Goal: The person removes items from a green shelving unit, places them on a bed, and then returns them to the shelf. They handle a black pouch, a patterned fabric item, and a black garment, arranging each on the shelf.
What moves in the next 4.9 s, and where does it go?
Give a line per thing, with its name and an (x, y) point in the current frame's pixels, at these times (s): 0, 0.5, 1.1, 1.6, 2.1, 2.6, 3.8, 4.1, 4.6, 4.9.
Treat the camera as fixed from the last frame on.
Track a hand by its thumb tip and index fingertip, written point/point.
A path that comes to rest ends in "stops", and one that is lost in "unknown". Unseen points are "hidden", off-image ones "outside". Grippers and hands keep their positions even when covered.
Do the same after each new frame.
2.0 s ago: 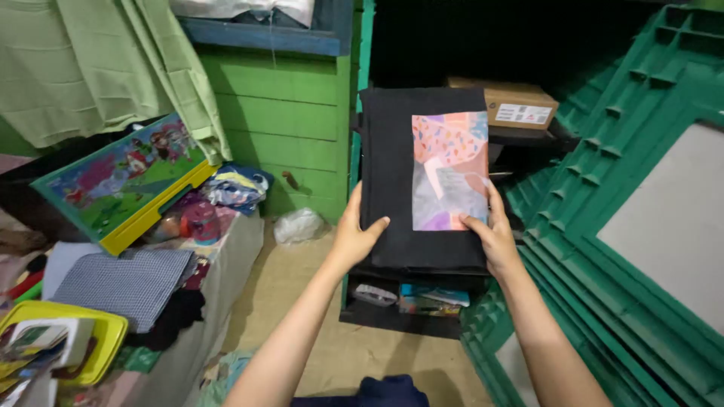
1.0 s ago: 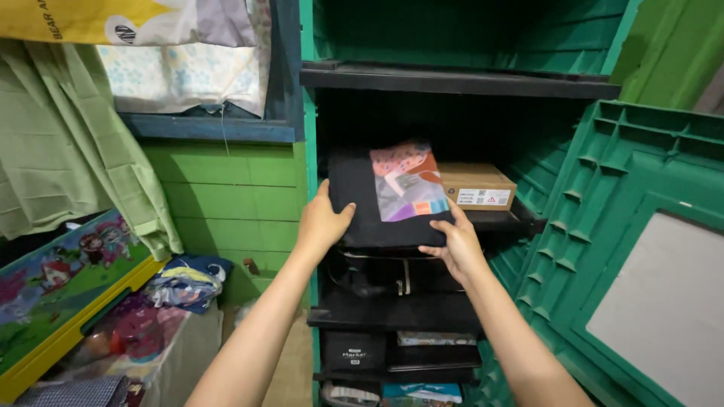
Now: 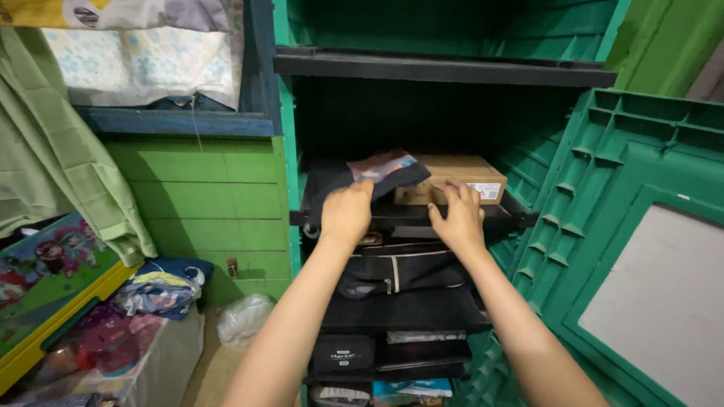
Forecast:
folded black fabric bag with colorful print: (360, 181) (355, 182) (355, 182) (355, 182) (355, 182) (345, 184) (341, 174) (342, 177) (342, 177) (341, 194)
left hand: (361, 192)/(364, 193) (421, 216)/(421, 192) (407, 200)/(391, 198) (410, 201)/(396, 196) (409, 216)/(397, 207) (320, 220)/(335, 192) (330, 213)/(317, 192) (336, 211)/(316, 191) (336, 212)/(319, 195) (323, 227)/(312, 199)
right hand: (430, 208)/(435, 188) (477, 192)/(506, 168) (480, 181)/(499, 171) (475, 181)/(517, 165) (456, 194)/(480, 164) (395, 202)/(386, 178) (380, 202)/(371, 189) (363, 207)/(367, 196) (360, 203)/(366, 188) (362, 218)/(366, 190)

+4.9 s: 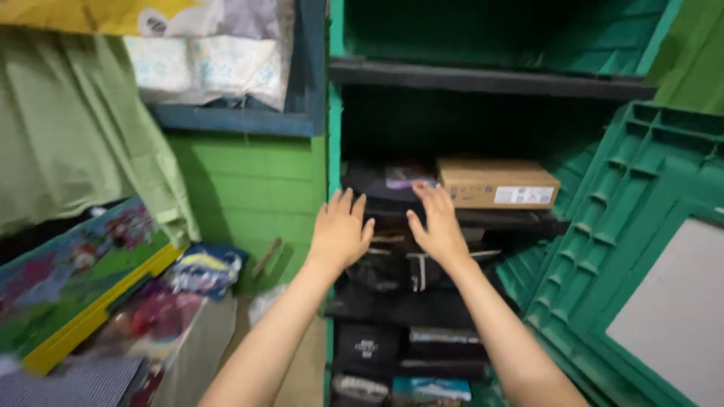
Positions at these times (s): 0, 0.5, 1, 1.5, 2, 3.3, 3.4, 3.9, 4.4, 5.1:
left hand: (371, 222)/(361, 195) (283, 280)/(269, 250) (123, 370)/(96, 336) outside outside outside outside outside outside outside
right hand: (409, 214)/(413, 187) (351, 257)/(357, 223) (235, 321)/(231, 281) outside/(50, 381) outside outside outside outside outside outside

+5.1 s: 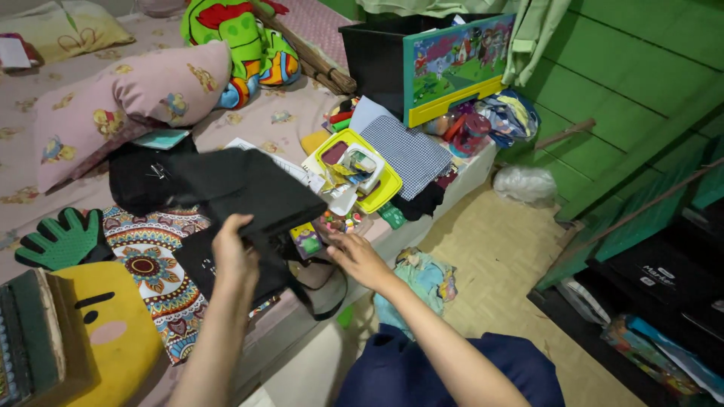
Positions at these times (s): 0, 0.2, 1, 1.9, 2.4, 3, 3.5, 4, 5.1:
black leather purse with strap: (249, 192) (283, 182) (356, 228) (362, 237) (374, 226) (407, 203) (455, 163) (469, 192) (558, 227)
black power adapter with cable: (225, 231) (224, 235) (224, 235) (218, 233) (216, 240) (212, 252) stops
left hand: (249, 214)/(244, 215) (281, 207)/(272, 205) (318, 215)/(300, 210) (172, 219)/(176, 229) (184, 249)/(185, 265) (293, 246)/(285, 231) (369, 240)/(367, 229) (404, 248)/(424, 263) (416, 273)/(411, 264)
right hand: (331, 251)/(329, 238) (353, 233)/(348, 228) (385, 245)/(395, 211) (394, 254)/(401, 217) (407, 246)/(414, 212) (441, 229)/(450, 194) (480, 212)/(488, 183) (487, 231)/(502, 210) (591, 272)/(609, 247)

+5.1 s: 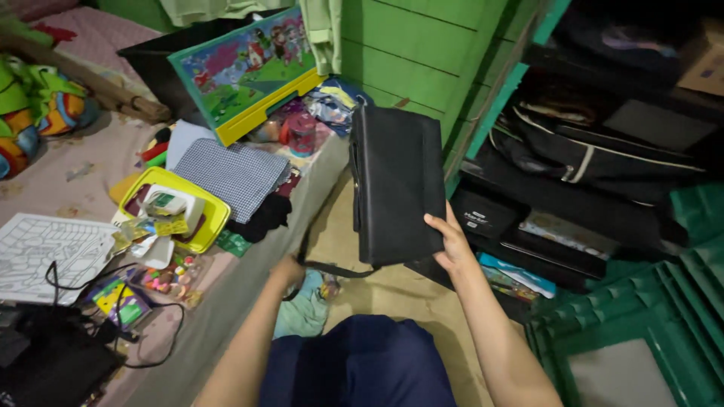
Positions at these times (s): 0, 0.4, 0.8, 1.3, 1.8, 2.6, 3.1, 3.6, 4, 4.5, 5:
black leather purse with strap: (398, 187) (410, 203) (411, 204) (409, 225) (448, 224) (451, 241) (470, 233) (496, 219) (542, 177) (654, 73) outside
left hand: (311, 266)/(305, 259) (313, 241)/(315, 257) (317, 249)/(308, 239) (372, 220)/(377, 208) (413, 216)/(420, 211) (440, 213)/(455, 218) (431, 219)/(447, 226) (483, 239)/(459, 222) (519, 204)/(495, 180) (611, 73)/(584, 77) outside
right hand: (427, 217)/(436, 191) (442, 228)/(448, 200) (445, 228)/(450, 200) (444, 243)/(448, 215) (480, 250)/(489, 223) (486, 261)/(500, 237) (504, 253)/(515, 232) (524, 247)/(544, 228) (565, 247)/(597, 217) (691, 146)/outside outside

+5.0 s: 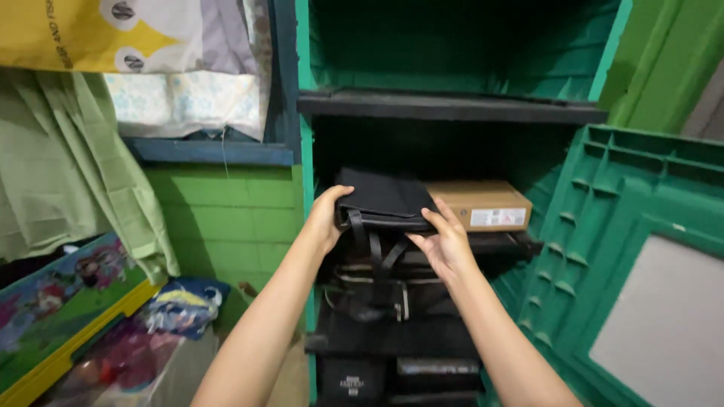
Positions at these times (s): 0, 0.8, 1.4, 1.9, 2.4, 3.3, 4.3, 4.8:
black leather purse with strap: (385, 200) (376, 186) (380, 195) (385, 193) (379, 196) (375, 190) (384, 200) (384, 200)
left hand: (354, 187)/(348, 184) (344, 179)/(336, 170) (372, 208)/(352, 187) (372, 201)/(361, 188) (373, 214)/(357, 189) (370, 221)/(352, 187) (338, 245)/(326, 211) (334, 277)/(313, 239)
right hand: (424, 209)/(437, 197) (402, 174)/(420, 168) (395, 197)/(410, 190) (383, 226)/(380, 212) (395, 209)/(402, 192) (388, 203)/(393, 185) (407, 243)/(407, 229) (395, 284)/(402, 249)

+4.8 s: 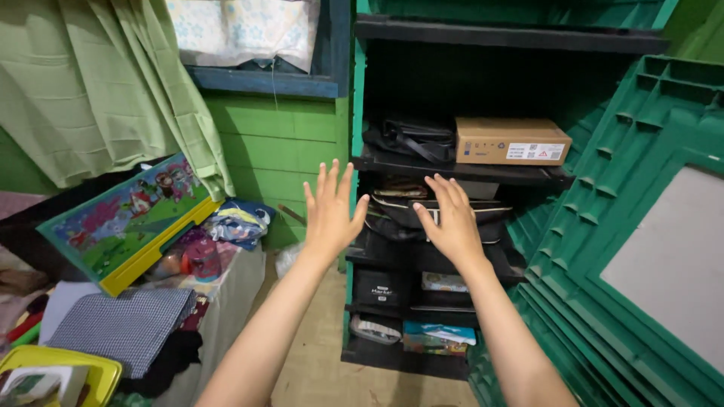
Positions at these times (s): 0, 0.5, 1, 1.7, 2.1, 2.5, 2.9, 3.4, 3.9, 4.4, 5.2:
left hand: (366, 198)/(350, 165) (313, 238)/(293, 208) (219, 285)/(198, 255) (36, 384)/(1, 348) outside outside outside outside outside outside outside
right hand: (418, 208)/(426, 179) (385, 241)/(390, 211) (312, 268)/(314, 239) (178, 328)/(176, 293) (94, 395)/(89, 360) outside outside outside outside outside outside

